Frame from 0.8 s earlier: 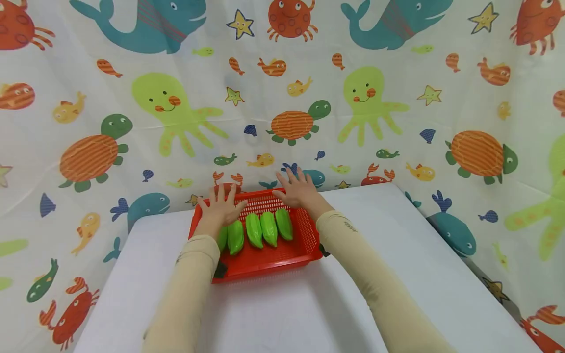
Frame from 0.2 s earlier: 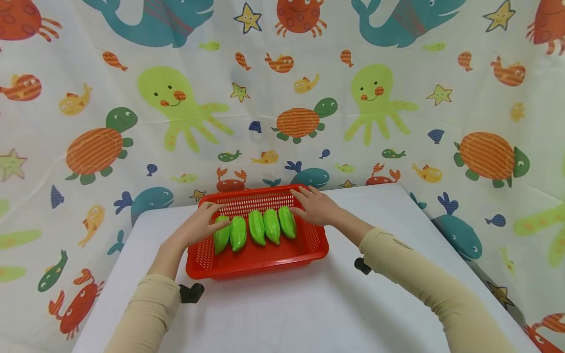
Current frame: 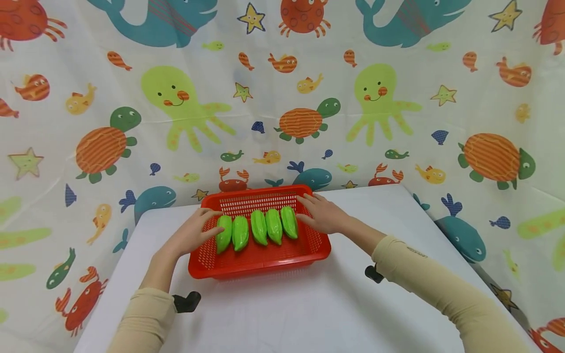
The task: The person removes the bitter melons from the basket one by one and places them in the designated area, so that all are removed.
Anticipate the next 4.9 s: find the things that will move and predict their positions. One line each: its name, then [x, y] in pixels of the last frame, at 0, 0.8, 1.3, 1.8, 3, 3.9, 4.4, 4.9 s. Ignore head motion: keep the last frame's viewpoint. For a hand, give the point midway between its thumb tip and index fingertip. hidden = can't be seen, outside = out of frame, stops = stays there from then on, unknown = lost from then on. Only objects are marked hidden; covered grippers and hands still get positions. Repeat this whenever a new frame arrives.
left hand: [216, 222] [191, 244] [189, 249] stops
right hand: [292, 208] [283, 219] [270, 213] [257, 208] [214, 211] [213, 216] stops

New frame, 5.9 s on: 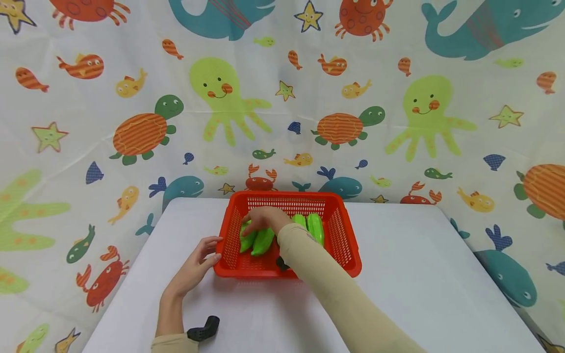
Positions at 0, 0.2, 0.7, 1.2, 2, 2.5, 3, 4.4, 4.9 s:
green bitter melon: [247, 236] [249, 236] [252, 229] [253, 227] [252, 219] [260, 217] [276, 204] [347, 196] [366, 206]
right hand: [236, 230] [236, 229] [236, 224] [238, 224] [239, 214] [246, 214] [264, 201] [343, 189] [360, 200]

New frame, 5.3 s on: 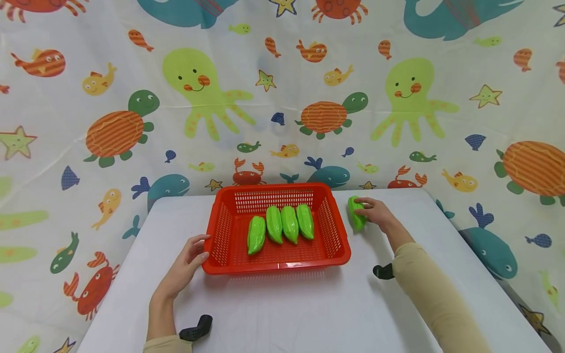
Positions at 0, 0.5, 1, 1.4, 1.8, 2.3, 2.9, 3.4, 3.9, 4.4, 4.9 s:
right hand: [351, 205] [350, 206] [348, 205] [347, 206] [348, 205] [350, 200] [346, 187] [328, 182] [310, 183] [294, 184] [283, 186]

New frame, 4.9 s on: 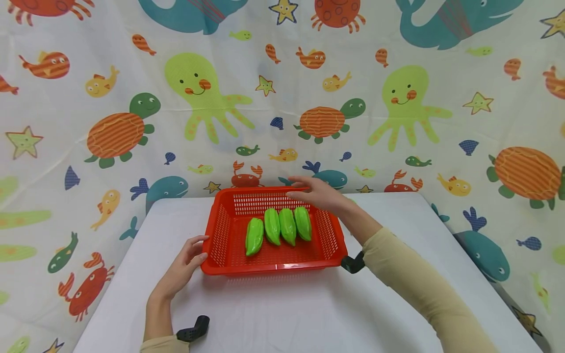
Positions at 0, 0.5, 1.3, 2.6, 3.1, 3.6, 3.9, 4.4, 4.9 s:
right hand: [282, 188] [272, 186] [262, 192] [248, 220] [248, 229] [244, 233] [244, 236] [243, 234] [241, 232]

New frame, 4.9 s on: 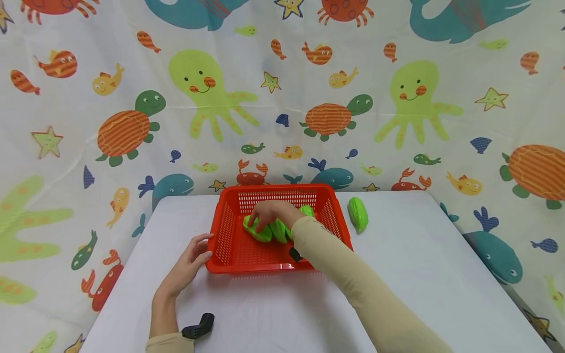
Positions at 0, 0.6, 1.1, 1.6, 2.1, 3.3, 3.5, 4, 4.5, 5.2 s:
green bitter melon: [257, 229] [252, 224] [252, 225] [253, 226] [257, 224] [284, 196] [297, 192] [349, 192] [372, 198] [383, 216]
right hand: [246, 230] [242, 227] [240, 228] [241, 228] [243, 227] [271, 194] [286, 190] [340, 187] [365, 191] [376, 210]

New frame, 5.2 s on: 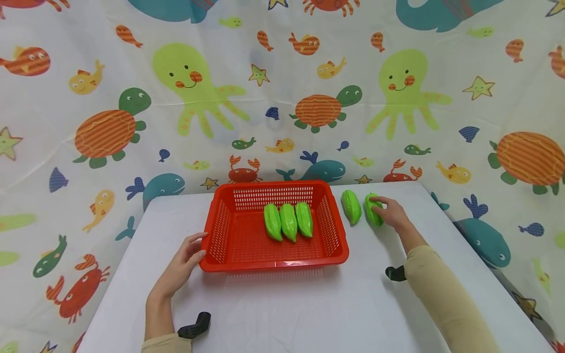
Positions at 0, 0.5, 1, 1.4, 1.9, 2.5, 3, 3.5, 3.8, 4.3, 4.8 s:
right hand: [368, 203] [364, 201] [361, 200] [366, 193] [365, 180] [341, 172] [320, 172] [299, 175] [288, 178] [280, 176] [275, 181]

